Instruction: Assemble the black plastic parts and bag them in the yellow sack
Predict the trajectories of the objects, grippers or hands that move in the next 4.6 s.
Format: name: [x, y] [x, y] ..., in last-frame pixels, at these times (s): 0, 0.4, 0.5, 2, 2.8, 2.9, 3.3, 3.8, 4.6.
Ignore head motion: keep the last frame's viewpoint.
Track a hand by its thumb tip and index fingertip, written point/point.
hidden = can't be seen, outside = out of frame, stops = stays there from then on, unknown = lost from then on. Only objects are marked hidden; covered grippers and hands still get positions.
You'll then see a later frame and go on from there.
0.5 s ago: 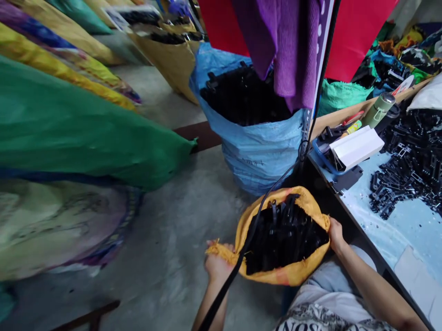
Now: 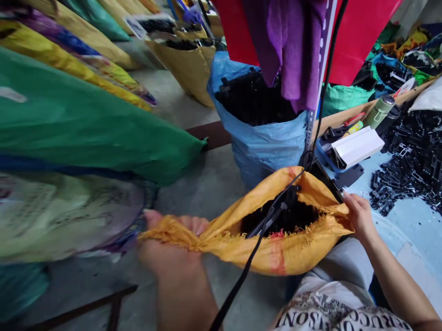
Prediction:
yellow woven sack with red stripe: [273, 225] [278, 215] [286, 216] hidden [360, 218] stops
flat black plastic bar: hidden hidden hidden outside outside outside [434, 272] outside [440, 279]
right hand: [343, 191]/[348, 205] [336, 200]/[341, 211] [349, 195]/[349, 206] outside outside outside [437, 277]/[431, 277] [433, 276]/[426, 272] [436, 276]/[432, 278]

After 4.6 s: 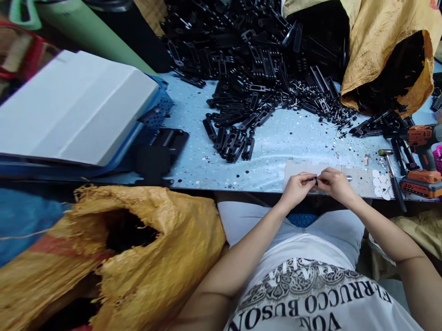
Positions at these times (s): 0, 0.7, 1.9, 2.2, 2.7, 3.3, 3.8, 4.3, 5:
left hand: [316, 182]/[319, 177] [317, 180]/[316, 177] [319, 173]/[318, 177] [318, 172]/[316, 178] [319, 177]/[323, 175] [317, 177]/[319, 175] [318, 185]/[321, 175] stops
right hand: [320, 181]/[318, 185] [329, 184]/[327, 176] [329, 183]/[329, 174] [324, 182]/[325, 174] [326, 177]/[324, 181] stops

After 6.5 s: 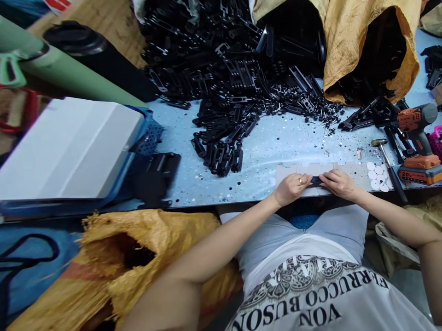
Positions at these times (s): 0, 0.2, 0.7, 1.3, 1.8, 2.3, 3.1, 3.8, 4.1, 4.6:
flat black plastic bar: [318, 180] [318, 181] [317, 179] [309, 172] [314, 166] [309, 159] [301, 157] [294, 169] [299, 174] [289, 176]
short black plastic link: hidden hidden hidden hidden [291, 157] [294, 162] [297, 159] [306, 186] [291, 192] hidden
left hand: [309, 184]/[315, 180] [310, 183]/[315, 176] [307, 178]/[316, 174] [248, 135]/[244, 129] [295, 159]/[297, 153] [301, 167]/[302, 153] [296, 164]/[300, 148] [299, 176]/[312, 169] [296, 175]/[303, 166] [303, 175]/[306, 167]
right hand: [323, 185]/[317, 178] [323, 184]/[317, 179] [325, 182]/[321, 173] [311, 178]/[306, 164] [312, 152]/[306, 148] [308, 164]/[303, 146] [304, 169]/[304, 143] [345, 120]/[341, 114] [350, 118]/[348, 121] [349, 128]/[345, 128]

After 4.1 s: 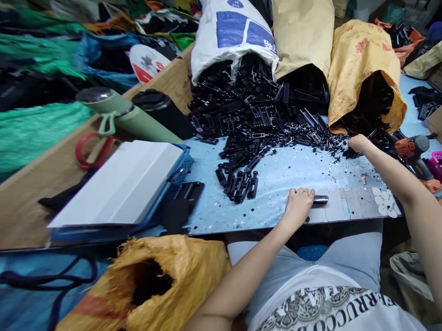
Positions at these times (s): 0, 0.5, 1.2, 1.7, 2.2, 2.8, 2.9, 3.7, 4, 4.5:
flat black plastic bar: [312, 199] [303, 200] [303, 200] [303, 199] [315, 195] [315, 195] [315, 195] [315, 195] [315, 195] [322, 195]
short black plastic link: [305, 216] hidden hidden hidden [307, 208] [307, 208] [307, 208] [307, 208] [307, 208] [312, 211]
long black plastic arm: hidden [348, 160] [330, 206] [327, 200] [342, 201] [342, 201] [342, 201] [342, 201] [342, 201] [333, 202]
left hand: [308, 200]/[314, 191] [315, 200]/[317, 192] [326, 216]/[321, 195] [327, 210]/[321, 195] [292, 145]/[294, 143] [297, 191]/[294, 195] [301, 191]/[297, 195] [301, 196]/[303, 191] [301, 200]/[303, 192] [319, 207]/[323, 195]
right hand: [354, 146]/[352, 148] [354, 155]/[351, 154] [332, 211]/[336, 206] [332, 203]/[334, 199] [339, 176]/[338, 174] [344, 158]/[343, 152] [345, 160]/[342, 157] [337, 187]/[337, 189] [337, 191]/[336, 195] [336, 201]/[331, 198]

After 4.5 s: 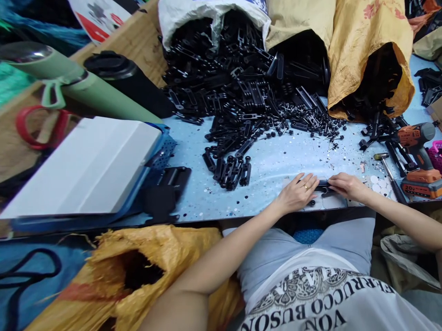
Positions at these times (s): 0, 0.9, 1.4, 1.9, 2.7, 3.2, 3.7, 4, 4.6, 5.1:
flat black plastic bar: [319, 185] [304, 161] [296, 149] stops
long black plastic arm: [331, 192] [307, 168] [296, 156] stops
flat black plastic bar: hidden hidden hidden [323, 99] [317, 173] [322, 181] [314, 178] [309, 180] [309, 186] [304, 187]
short black plastic link: hidden hidden hidden hidden [298, 175] [304, 176] [312, 177] [305, 181] [304, 205] hidden
long black plastic arm: hidden hidden hidden hidden hidden hidden hidden hidden [359, 141] [330, 199]
left hand: [315, 196]/[320, 184] [317, 229]/[334, 200] [290, 145]/[285, 139] [248, 148]/[245, 146] [298, 180]/[294, 186] unknown
right hand: [333, 190]/[328, 187] [319, 189]/[311, 178] unknown

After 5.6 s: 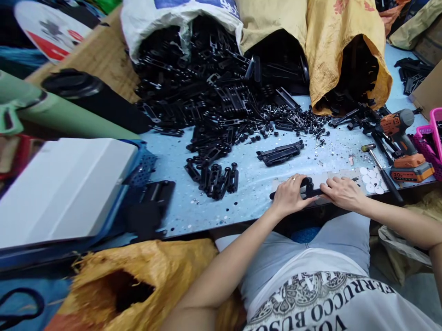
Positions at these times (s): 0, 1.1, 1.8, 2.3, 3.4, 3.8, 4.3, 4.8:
flat black plastic bar: [290, 189] [303, 186] [303, 186] [303, 186] [303, 186] [295, 187] stops
long black plastic arm: [319, 192] [330, 191] stops
small black-capped pin: hidden hidden [284, 181] [300, 183] [264, 184] [255, 169] stops
left hand: [317, 197]/[308, 178] [320, 139]/[324, 139] [291, 184]/[288, 176] [303, 186]/[299, 174] [273, 184]/[269, 179] [281, 194]/[283, 190] [283, 190]/[280, 194] [280, 191]/[280, 195]
right hand: [321, 195]/[325, 189] outside [329, 142]/[327, 138] [335, 168]/[336, 165] [316, 177]/[312, 170] [299, 192]/[296, 184] stops

